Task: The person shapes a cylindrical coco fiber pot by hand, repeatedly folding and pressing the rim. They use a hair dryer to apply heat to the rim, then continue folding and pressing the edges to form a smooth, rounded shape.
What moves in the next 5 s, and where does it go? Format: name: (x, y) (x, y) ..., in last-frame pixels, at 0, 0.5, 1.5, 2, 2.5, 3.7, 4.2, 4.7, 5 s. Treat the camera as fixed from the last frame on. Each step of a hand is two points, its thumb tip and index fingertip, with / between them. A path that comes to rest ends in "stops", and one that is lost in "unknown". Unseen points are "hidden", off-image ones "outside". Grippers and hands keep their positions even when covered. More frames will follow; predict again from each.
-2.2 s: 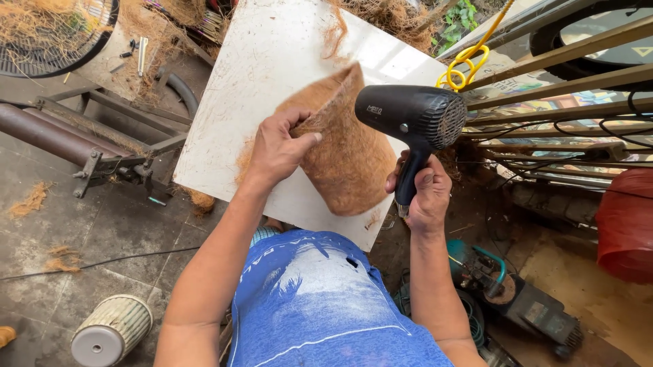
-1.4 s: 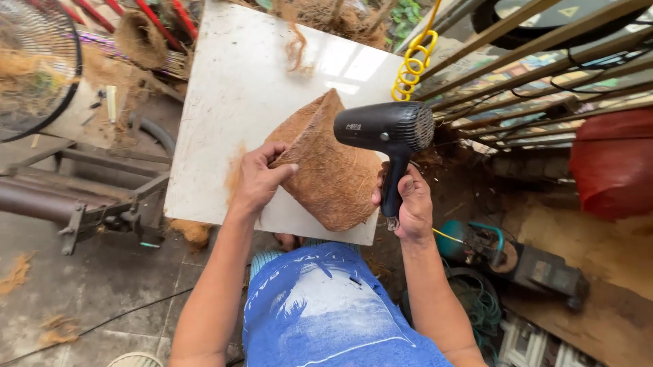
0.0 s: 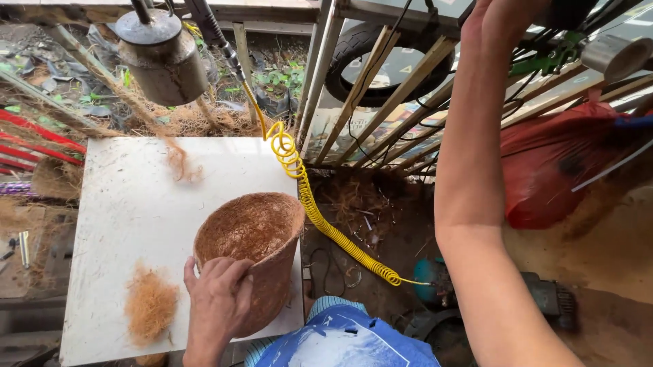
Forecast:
coco fiber pot: (252, 260) (248, 273) (224, 358) outside outside outside outside outside outside
left hand: (250, 279)/(253, 268) (226, 296)/(222, 294) (140, 337)/(150, 329) (129, 353)/(139, 346) (125, 348)/(134, 339) stops

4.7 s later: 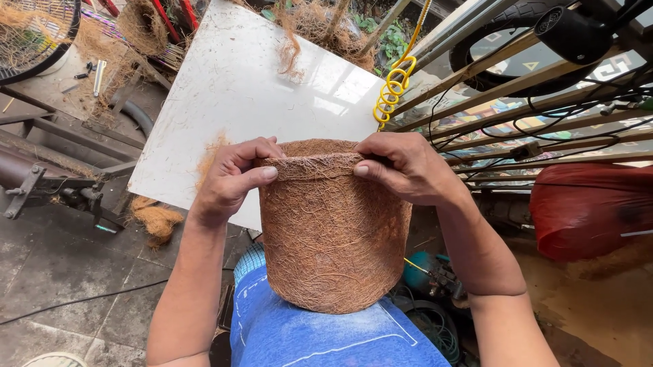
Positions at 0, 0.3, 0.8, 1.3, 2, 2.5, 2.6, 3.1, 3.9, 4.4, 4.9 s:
coco fiber pot: (333, 226) (333, 226) (336, 225) (336, 222) (338, 220) (339, 222) (337, 221) (332, 224) (313, 207) (310, 204) (307, 208)
left hand: (281, 170)/(285, 170) (279, 167)/(282, 168) (281, 168)/(284, 168) (270, 169)/(274, 169) (274, 165)/(277, 166) (282, 161)/(284, 163) (284, 161)/(285, 162) (296, 162)/(298, 157) (258, 166)/(263, 161) (284, 148)/(291, 138) (300, 158)/(305, 161)
right hand: (357, 166)/(352, 159) (363, 157)/(350, 159) (376, 135)/(369, 160) (375, 163)/(368, 166) (384, 152)/(371, 155) (353, 165)/(360, 162) (352, 167)/(364, 166) (325, 165)/(333, 157) (377, 164)/(359, 155) (363, 183)/(354, 179) (327, 186)/(328, 159)

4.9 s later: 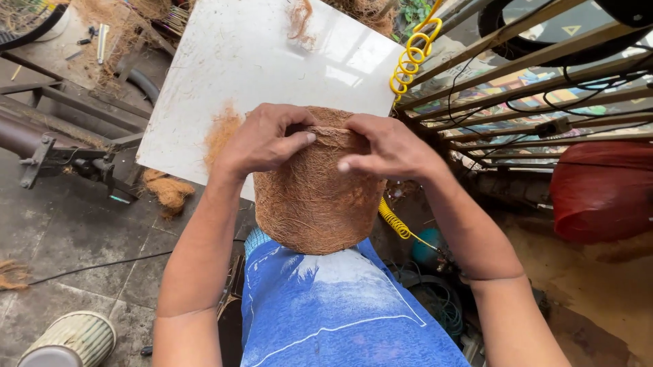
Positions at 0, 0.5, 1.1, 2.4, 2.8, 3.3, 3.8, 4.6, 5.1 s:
coco fiber pot: (318, 186) (328, 183) (329, 183) (342, 182) (338, 184) (344, 188) stops
left hand: (312, 132)/(317, 135) (323, 136)/(324, 143) (325, 131)/(324, 141) (306, 128)/(312, 124) (344, 153)/(344, 158) (351, 154)/(352, 160) (356, 152)/(356, 158) (351, 161)/(365, 132) (355, 164)/(370, 127)
right hand: (340, 162)/(341, 134) (374, 121)/(359, 142) (368, 112)/(357, 136) (395, 140)/(388, 146) (375, 167)/(360, 155) (392, 146)/(376, 150) (376, 153)/(373, 160) (358, 144)/(362, 162) (357, 150)/(366, 159)

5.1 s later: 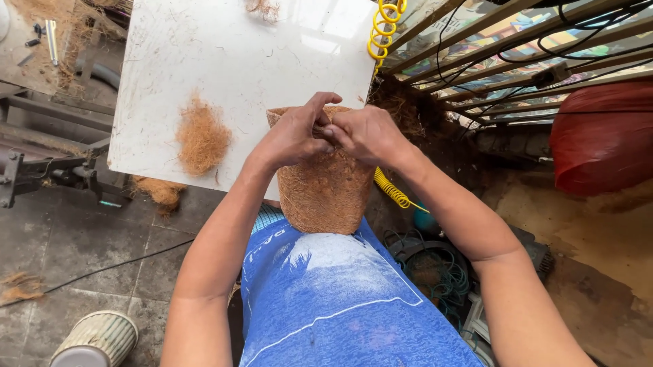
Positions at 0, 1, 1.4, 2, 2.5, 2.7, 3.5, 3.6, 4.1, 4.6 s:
coco fiber pot: (323, 176) (307, 172) (310, 171) (312, 172) (311, 165) (309, 164) (287, 157) (283, 159) (246, 131) (264, 128)
left hand: (331, 146)/(343, 103) (282, 138)/(291, 130) (287, 137)/(303, 124) (296, 131)/(298, 136) (294, 139)/(294, 139) (293, 136)/(293, 138) (252, 134)/(253, 142) (245, 137)/(254, 132) (270, 187)/(275, 170) (320, 203)/(319, 176)
right hand: (331, 130)/(343, 138) (332, 140)/(335, 137) (339, 133)/(340, 141) (328, 127)/(312, 132) (310, 138)/(306, 141) (307, 137)/(310, 144) (353, 82)/(347, 74) (340, 102)/(340, 93) (347, 111)/(327, 115) (324, 137)/(315, 101)

